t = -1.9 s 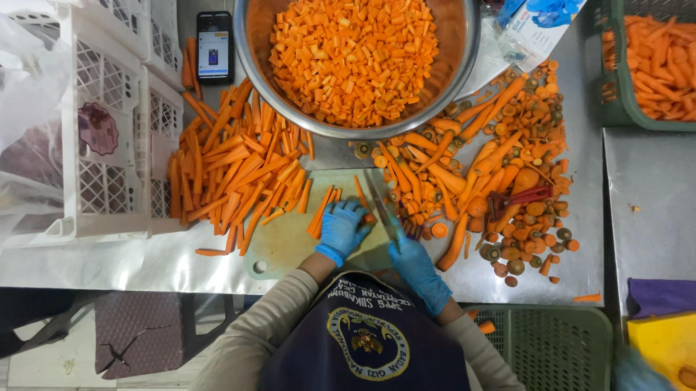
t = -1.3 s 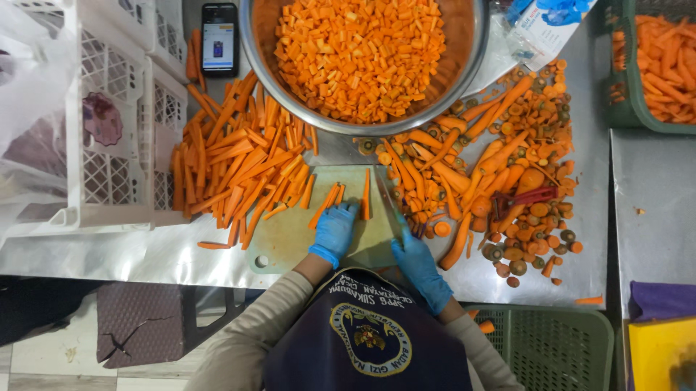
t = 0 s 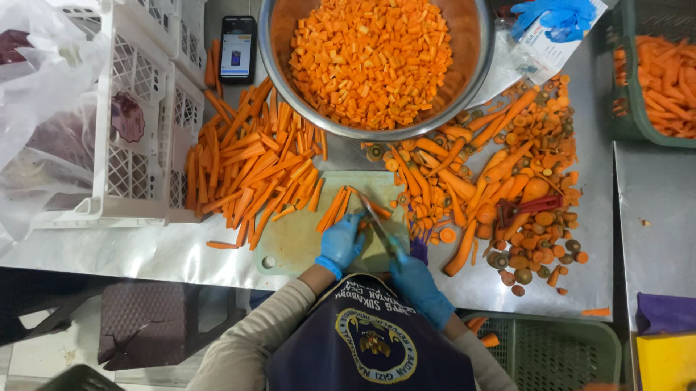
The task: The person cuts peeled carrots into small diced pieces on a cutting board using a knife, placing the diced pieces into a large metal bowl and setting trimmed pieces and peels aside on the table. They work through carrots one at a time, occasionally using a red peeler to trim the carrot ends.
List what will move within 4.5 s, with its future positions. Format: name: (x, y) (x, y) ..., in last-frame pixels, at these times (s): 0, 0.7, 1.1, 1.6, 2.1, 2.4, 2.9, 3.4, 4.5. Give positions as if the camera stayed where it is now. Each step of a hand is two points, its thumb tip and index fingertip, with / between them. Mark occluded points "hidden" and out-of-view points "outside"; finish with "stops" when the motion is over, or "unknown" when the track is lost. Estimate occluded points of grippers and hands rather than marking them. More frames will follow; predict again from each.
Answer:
green-handled knife: (377, 223) (423, 226) (432, 218) (411, 222) (392, 228) (422, 197) (392, 212) (420, 199) (412, 200)
bunch of carrot sticks: (337, 209) (378, 212) (339, 207) (295, 185) hidden hidden hidden hidden hidden
thin peeled carrot: hidden hidden hidden hidden (420, 166) (411, 191) (382, 223) (378, 213) (368, 201)
left hand: (364, 232)/(364, 216) (379, 173)/(382, 154) (381, 235)/(393, 209) (300, 227)/(313, 204) (416, 185)/(432, 179) (406, 202)/(409, 186) (378, 230)/(381, 219) (370, 221)/(368, 205) (373, 211)/(369, 198)
right hand: (393, 259)/(393, 232) (418, 258)/(434, 232) (424, 256)/(442, 231) (409, 260)/(420, 240) (390, 251)/(392, 227) (418, 232)/(428, 207) (406, 255)/(400, 226) (416, 235)/(427, 209) (414, 233)/(424, 205)

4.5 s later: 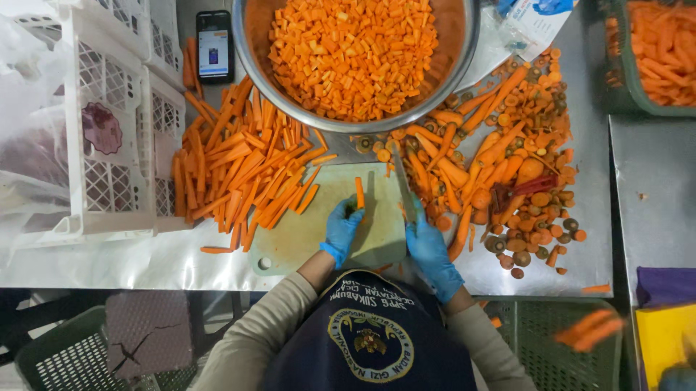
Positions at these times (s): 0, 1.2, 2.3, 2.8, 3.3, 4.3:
green-handled knife: (405, 190) (375, 201) (367, 197) (360, 187) (433, 195) (477, 209)
left hand: (366, 205)/(361, 191) (371, 213)/(353, 187) (369, 215)/(353, 186) (367, 216)/(347, 184) (364, 206)/(369, 193) (445, 175)/(459, 161)
right hand: (409, 224)/(417, 195) (385, 241)/(387, 219) (376, 231)/(373, 207) (370, 221)/(368, 196) (430, 234)/(444, 208) (460, 241)/(484, 223)

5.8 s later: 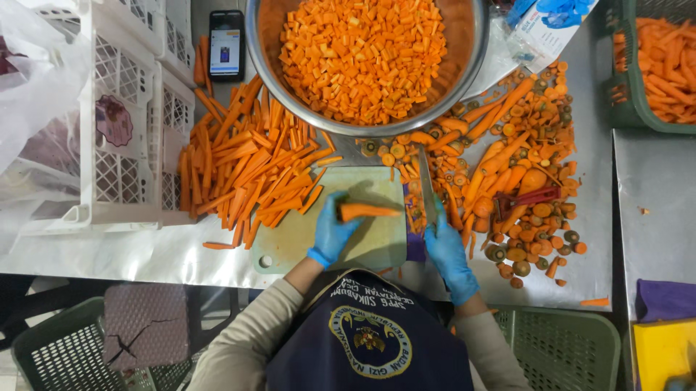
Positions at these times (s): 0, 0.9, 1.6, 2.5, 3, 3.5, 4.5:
green-handled knife: (427, 195) (391, 203) (372, 214) (371, 211) (365, 208) (364, 201) (354, 197)
thick peeled carrot: (368, 212) (365, 219) (373, 218) (361, 213) (359, 212) (359, 213) (357, 198)
left hand: (361, 219)/(349, 196) (358, 238)/(353, 217) (370, 231)/(357, 217) (366, 219)/(357, 211) stops
right hand: (427, 226)/(437, 199) (393, 225)/(399, 199) (393, 255)/(387, 233) (389, 253)/(391, 239) (384, 252)/(384, 230) (376, 241)/(377, 232) (365, 230)/(370, 216)

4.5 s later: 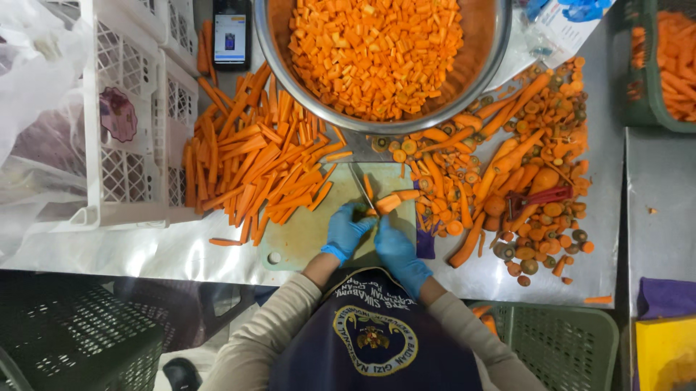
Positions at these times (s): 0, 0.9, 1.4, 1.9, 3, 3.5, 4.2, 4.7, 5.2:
green-handled knife: (364, 193) (386, 209) (380, 207) (379, 211) (415, 213) (426, 208) (385, 206) (377, 195) (382, 204)
thick peeled carrot: (368, 195) (381, 224) (379, 225) (379, 227) (375, 215) (327, 208) stops
halved carrot chunk: (387, 203) (387, 203) (387, 203) (387, 203) (387, 203) (392, 210) (385, 219) stops
left hand: (375, 219)/(368, 210) (384, 224)/(375, 213) (382, 222)/(375, 216) (380, 225)/(374, 217) (381, 248)/(394, 235) (389, 218)/(400, 205) (385, 221)/(381, 209) (380, 217)/(377, 200) (382, 221)/(377, 206)
right hand: (375, 227)/(380, 213) (400, 258)/(401, 256) (391, 249)/(389, 222) (392, 260)/(391, 230) (414, 251)/(426, 226) (421, 247)/(434, 221) (400, 245)/(398, 219) (396, 230)/(390, 207) (399, 253)/(395, 224)

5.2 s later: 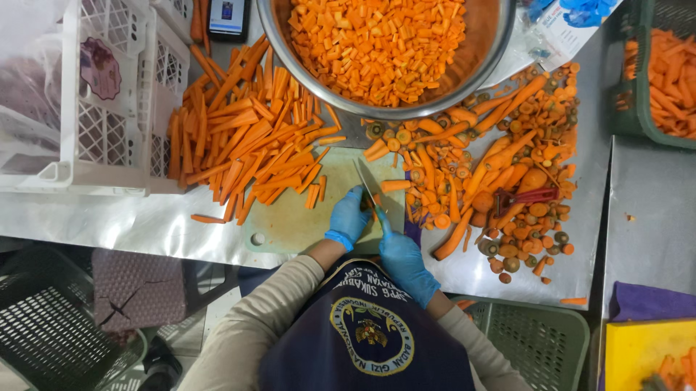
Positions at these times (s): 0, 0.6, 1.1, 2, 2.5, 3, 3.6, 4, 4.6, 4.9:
green-handled knife: (372, 192) (375, 190) (384, 199) (366, 184) (358, 174) (352, 175) (431, 188) (433, 192) (376, 191) (376, 190)
halved carrot chunk: (373, 206) (373, 209) (321, 164) hidden hidden hidden hidden hidden hidden hidden
tapered carrot piece: (396, 186) (396, 186) (396, 186) (396, 186) (396, 186) (396, 186) (396, 186) (399, 184) (371, 196) (363, 196)
left hand: (371, 209)/(367, 193) (372, 214)/(373, 199) (348, 189)/(347, 172) (359, 202)/(358, 179) (356, 199)/(356, 178) (355, 198)/(352, 179) (341, 214)/(340, 193) (399, 180)/(398, 170) (374, 204)/(374, 189) (371, 198)/(368, 189)
right hand: (385, 242)/(384, 212) (383, 225)/(385, 215) (390, 231)/(398, 205) (381, 230)/(377, 202) (364, 210)/(368, 181) (361, 211)/(363, 182) (422, 226)/(440, 201) (422, 230)/(440, 205) (396, 236)/(398, 232) (394, 236)/(397, 214)

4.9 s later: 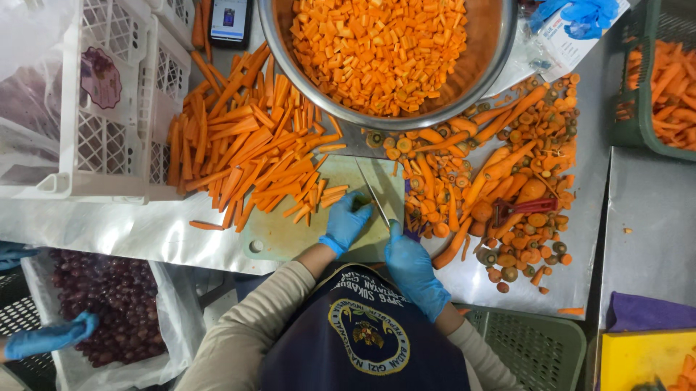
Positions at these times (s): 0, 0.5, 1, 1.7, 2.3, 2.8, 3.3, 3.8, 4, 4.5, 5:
green-handled knife: (375, 199) (370, 194) (367, 185) (378, 195) (381, 192) (382, 191) (379, 190) (399, 183) (421, 186) (418, 191) (382, 181)
tapered carrot piece: (362, 204) (361, 204) (372, 202) (370, 197) (374, 198) (375, 198) (374, 197) (385, 202) (354, 197) hidden hidden
split carrot piece: hidden hidden hidden (395, 191) (395, 191) (395, 191) (395, 191) (395, 191) (395, 191) (400, 188) (378, 185)
left hand: (370, 207)/(368, 198) (370, 205)/(365, 199) (372, 208)/(370, 196) (371, 204)/(368, 181) (378, 203)/(375, 185) (380, 205)/(376, 187) (379, 205)/(373, 190) (388, 217)/(384, 190) (378, 213)/(383, 194) (397, 194)/(400, 187) (374, 201)/(364, 174)
right hand: (393, 246)/(396, 223) (387, 231)/(388, 223) (373, 218)/(381, 199) (381, 231)/(390, 201) (388, 235)/(390, 207) (388, 237)/(391, 213) (382, 235)/(385, 212) (398, 225)/(412, 201) (416, 224)/(431, 200) (410, 230)/(428, 206) (388, 223)/(394, 197)

